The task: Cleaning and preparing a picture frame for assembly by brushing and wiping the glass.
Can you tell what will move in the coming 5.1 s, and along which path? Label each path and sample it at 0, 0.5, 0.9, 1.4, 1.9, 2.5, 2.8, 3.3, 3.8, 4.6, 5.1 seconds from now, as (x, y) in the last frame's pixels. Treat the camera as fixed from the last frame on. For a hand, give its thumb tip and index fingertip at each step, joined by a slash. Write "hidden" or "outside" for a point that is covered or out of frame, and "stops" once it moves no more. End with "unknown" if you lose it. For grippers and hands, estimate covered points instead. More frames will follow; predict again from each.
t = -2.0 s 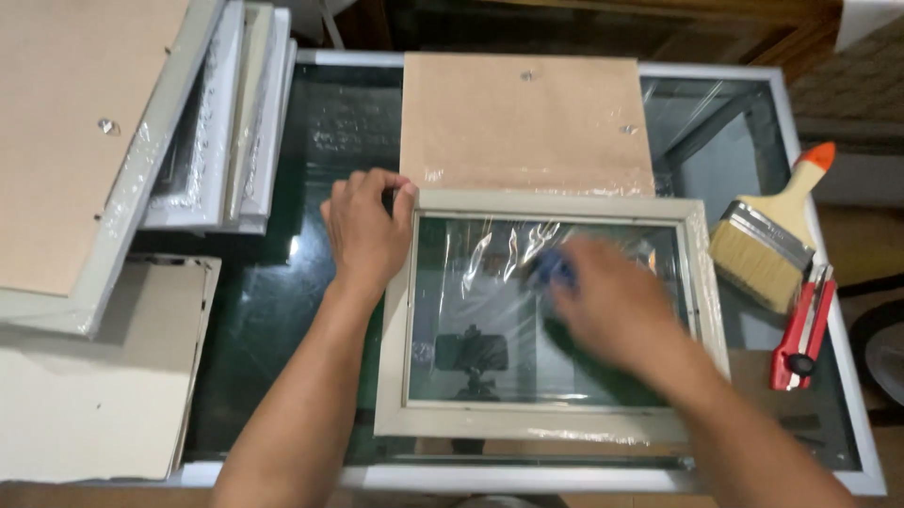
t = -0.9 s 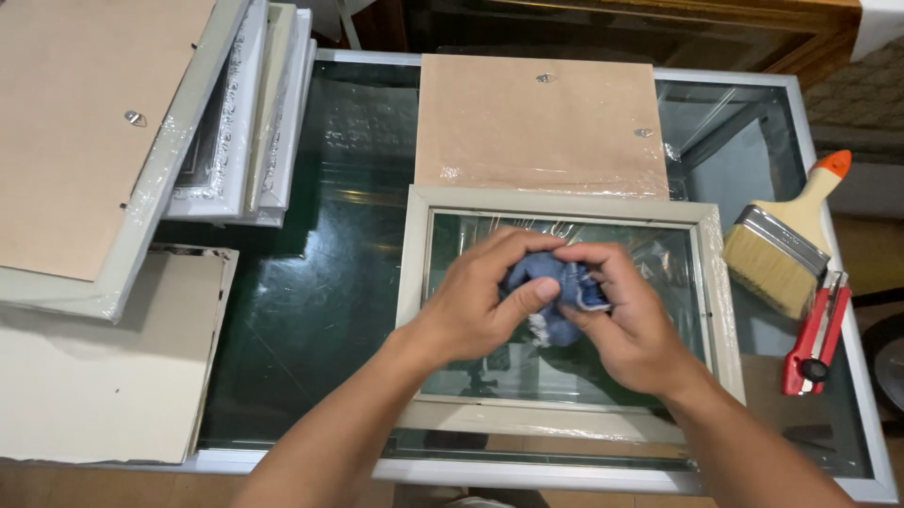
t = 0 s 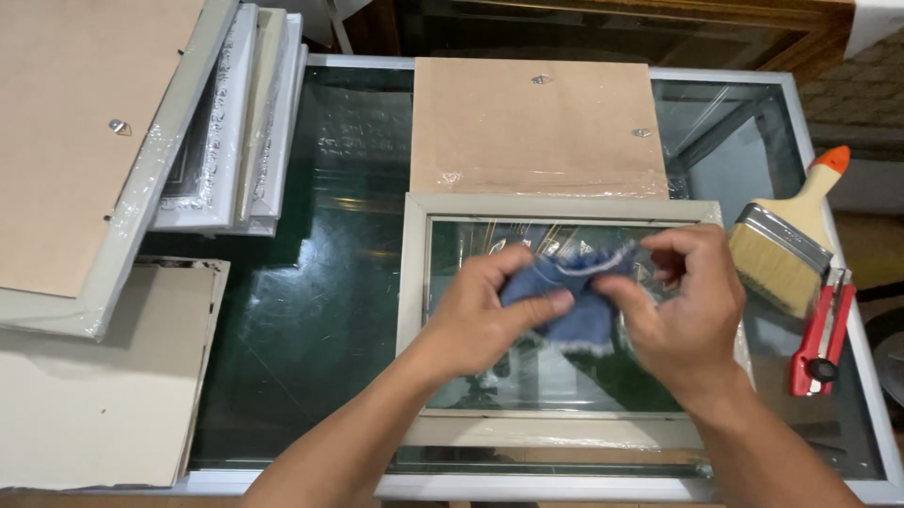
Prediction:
blue cloth: (571, 294) (574, 296) (513, 249) (609, 382) (503, 226) (511, 235) (608, 369) (537, 283) (467, 250) (467, 271) (465, 300)
wide paintbrush with orange-tipped handle: (787, 237) (787, 237) (787, 237) (800, 221) (789, 222) stops
left hand: (563, 301)/(552, 299) (575, 345)/(546, 320) (494, 266)/(499, 218) (590, 390)/(603, 362) (468, 237)/(480, 192) (470, 242)/(474, 209) (567, 373)/(602, 344) (497, 296)/(515, 250) (439, 263)/(430, 231) (436, 283)/(439, 248) (442, 304)/(436, 277)
right hand: (594, 276)/(650, 244) (588, 314)/(576, 298) (618, 274)/(619, 208) (703, 240)/(700, 197) (711, 246)/(709, 204) (708, 242)/(706, 201) (702, 243)/(700, 202) (705, 243)/(703, 203) stops

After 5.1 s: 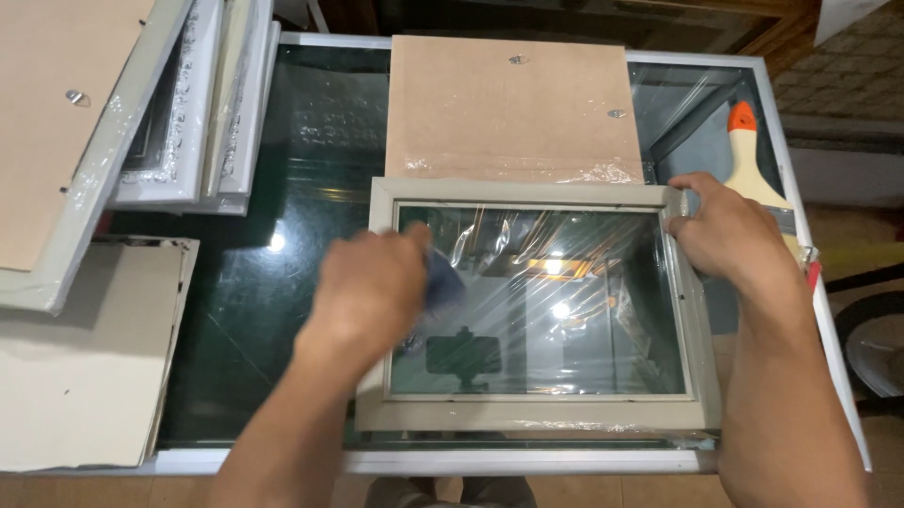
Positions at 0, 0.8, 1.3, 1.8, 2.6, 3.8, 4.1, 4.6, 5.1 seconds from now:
blue cloth: (436, 282) (455, 236) (478, 248) (593, 264) (480, 269) (467, 249) (638, 266) (653, 365) (617, 239)
left hand: (413, 286)/(408, 259) (430, 250)/(420, 214) (453, 246)/(445, 206) (593, 274)/(577, 215) (468, 268)/(447, 264) (454, 255)/(439, 229) (623, 252)/(619, 229) (647, 346)/(643, 335) (606, 210)/(605, 199)
right hand: (674, 225)/(681, 188) (682, 226)/(681, 185) (679, 227)/(679, 189) (672, 216)/(680, 190) (673, 214)/(671, 187) (671, 214)/(667, 189) stops

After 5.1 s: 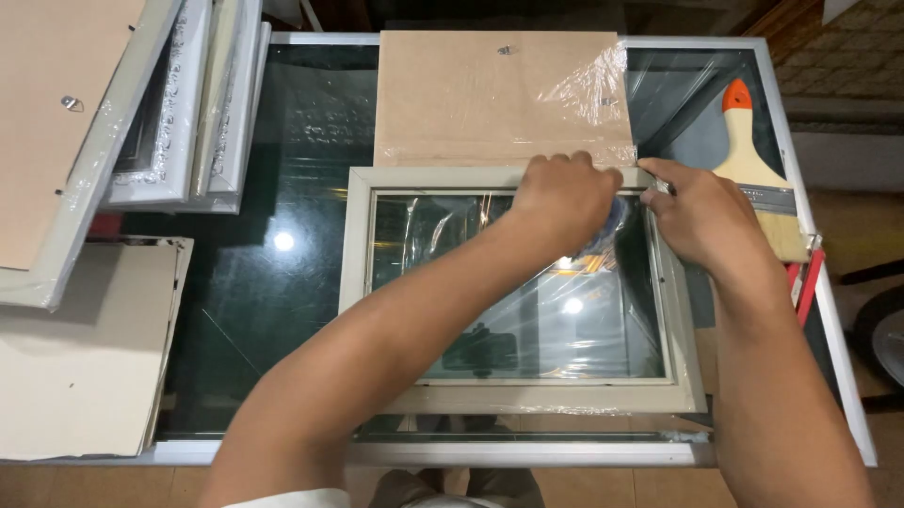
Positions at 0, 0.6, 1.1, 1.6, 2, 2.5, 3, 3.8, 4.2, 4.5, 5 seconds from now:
blue cloth: (605, 226) (553, 227) (540, 291) (533, 356) (494, 238) (470, 223) (461, 264) (432, 256) (605, 349) (401, 286) (604, 269)
cream picture frame with glass: (514, 286) (516, 287) (519, 288) (520, 289) (517, 289) (520, 290) (520, 292) (510, 285) (508, 299) stops
left hand: (592, 197)/(592, 186) (537, 213)/(544, 190) (528, 301)/(523, 295) (516, 348)/(531, 333) (464, 243)/(474, 207) (444, 217)/(442, 193) (429, 274)/(445, 250) (404, 264)/(415, 237) (583, 356)/(586, 326) (395, 295)/(368, 264) (581, 266)/(590, 227)

